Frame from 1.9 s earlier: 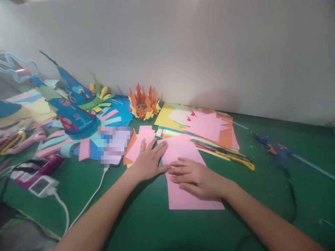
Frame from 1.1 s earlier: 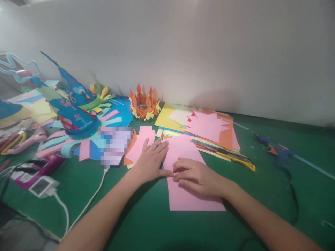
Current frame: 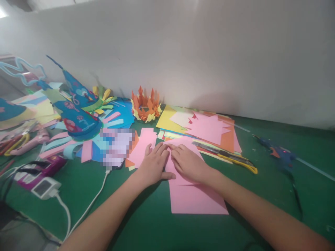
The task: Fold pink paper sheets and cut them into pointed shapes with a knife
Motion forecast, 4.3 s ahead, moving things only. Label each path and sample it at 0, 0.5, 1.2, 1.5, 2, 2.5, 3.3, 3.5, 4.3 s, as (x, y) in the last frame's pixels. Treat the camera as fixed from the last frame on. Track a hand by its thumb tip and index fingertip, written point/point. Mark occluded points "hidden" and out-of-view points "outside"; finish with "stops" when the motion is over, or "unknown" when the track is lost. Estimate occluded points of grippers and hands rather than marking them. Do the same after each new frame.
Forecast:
folded pink paper piece: (176, 166) (177, 168) (184, 163) (185, 163) (188, 163) (188, 162) (188, 172) (190, 172) (199, 171)
rectangular pink paper sheet: (193, 191) (193, 191) (193, 191) (193, 191) (193, 190) (194, 189) (191, 181) stops
left hand: (176, 178)/(170, 158) (176, 179)/(170, 153) (176, 179)/(170, 154) (176, 179)/(170, 153) (182, 167)/(187, 160) (180, 167)/(183, 164) (175, 157)/(175, 161) (175, 157)/(174, 160) (170, 152)/(175, 156)
right hand: (172, 158)/(168, 157) (174, 161)/(171, 158) (208, 185)/(200, 184) (216, 193)/(212, 196) (210, 183)/(208, 186) (206, 178)/(203, 179) (202, 160)/(203, 166) (203, 156)/(204, 161) (208, 170)/(204, 169)

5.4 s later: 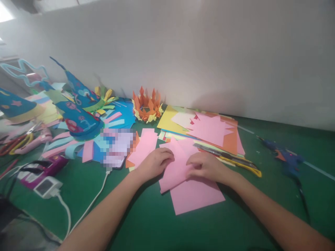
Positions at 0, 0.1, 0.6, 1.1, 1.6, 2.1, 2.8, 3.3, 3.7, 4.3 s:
folded pink paper piece: (178, 165) (178, 165) (178, 171) (178, 159) (180, 159) (179, 156) stops
left hand: (171, 158)/(176, 163) (172, 160)/(177, 163) (172, 166)/(179, 170) (174, 169)/(175, 158) (172, 165)/(179, 168) (172, 164)/(180, 169) (167, 163)/(180, 170) (169, 166)/(183, 173) (174, 172)/(181, 170) (172, 168)/(181, 169)
right hand: (185, 174)/(188, 171) (185, 173)/(189, 170) (193, 175)/(192, 179) (185, 162)/(199, 167) (186, 163)/(186, 154) (185, 163)/(186, 163) (186, 162)/(185, 163) (184, 160)/(186, 162) (184, 160)/(185, 161) (181, 178)/(173, 177)

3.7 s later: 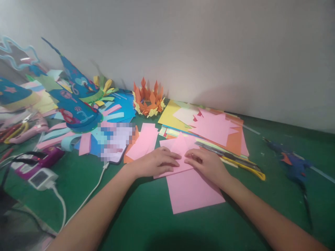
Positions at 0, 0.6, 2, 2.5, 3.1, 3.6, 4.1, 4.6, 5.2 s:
left hand: (174, 170)/(182, 169) (172, 166)/(182, 167) (165, 168)/(179, 168) (163, 169)/(180, 168) (164, 166)/(180, 167) (164, 162)/(180, 157) (166, 168)/(180, 158) (169, 176)/(179, 160) (164, 177)/(177, 159)
right hand: (185, 158)/(186, 159) (181, 176)/(173, 175) (178, 183)/(168, 175) (170, 188)/(160, 178) (176, 180)/(168, 173) stops

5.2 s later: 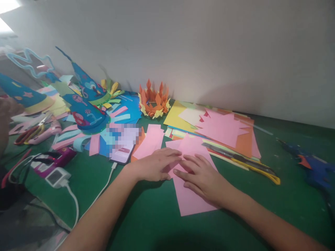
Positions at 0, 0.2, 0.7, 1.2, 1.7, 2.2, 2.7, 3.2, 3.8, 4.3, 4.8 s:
folded pink paper piece: (186, 151) (185, 153) (185, 153) (186, 152) (191, 155) stops
left hand: (170, 178)/(184, 160) (163, 177)/(180, 164) (173, 168)/(180, 170) (174, 174)/(185, 169) (181, 175)/(191, 167) (184, 163)/(191, 160) (186, 162)/(190, 159) stops
right hand: (184, 181)/(174, 173) (185, 181)/(174, 173) (185, 181)/(174, 173) (185, 183)/(177, 172) (203, 180)/(193, 168) (202, 181)/(187, 168) (202, 181)/(187, 168) (202, 181)/(189, 170) (191, 187)/(181, 174) (197, 187)/(189, 175) (208, 185)/(201, 174)

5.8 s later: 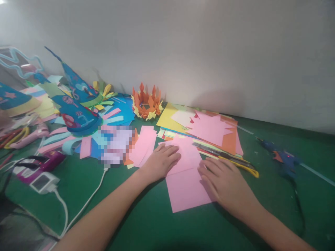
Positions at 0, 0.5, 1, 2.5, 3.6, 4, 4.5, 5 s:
folded pink paper piece: (183, 155) (178, 153) (178, 153) (181, 151) (178, 153) (177, 154) (177, 155) (176, 156)
yellow utility knife: (228, 157) (221, 152) (213, 159) (209, 161) (204, 168) (197, 170) (192, 172) (186, 174)
left hand: (177, 161)/(179, 158) (175, 157)/(175, 158) (172, 157)/(174, 158) (177, 170)/(182, 161) (171, 159)/(182, 157) stops
right hand: (204, 174)/(198, 169) (219, 157)/(211, 148) (209, 159)/(195, 157) (208, 164)/(193, 163) (205, 173)/(189, 167) (203, 176)/(185, 170) (194, 176)/(177, 172) (184, 178)/(170, 174)

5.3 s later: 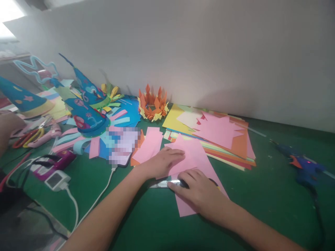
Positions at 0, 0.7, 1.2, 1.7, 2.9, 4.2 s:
folded pink paper piece: (183, 160) (185, 156) (185, 153) (189, 149) (217, 128) (217, 128)
rectangular pink paper sheet: (185, 204) (185, 204) (185, 204) (185, 204) (185, 204) (199, 172)
left hand: (176, 160)/(188, 160) (183, 172)/(186, 152) (181, 170)/(186, 160) (177, 153)/(173, 154) (179, 168)/(176, 146) (182, 169)/(178, 157)
right hand: (181, 187)/(170, 183) (195, 163)/(189, 152) (197, 160)/(193, 151) (200, 156)/(198, 153) (196, 170)/(191, 158) (210, 151)/(206, 150)

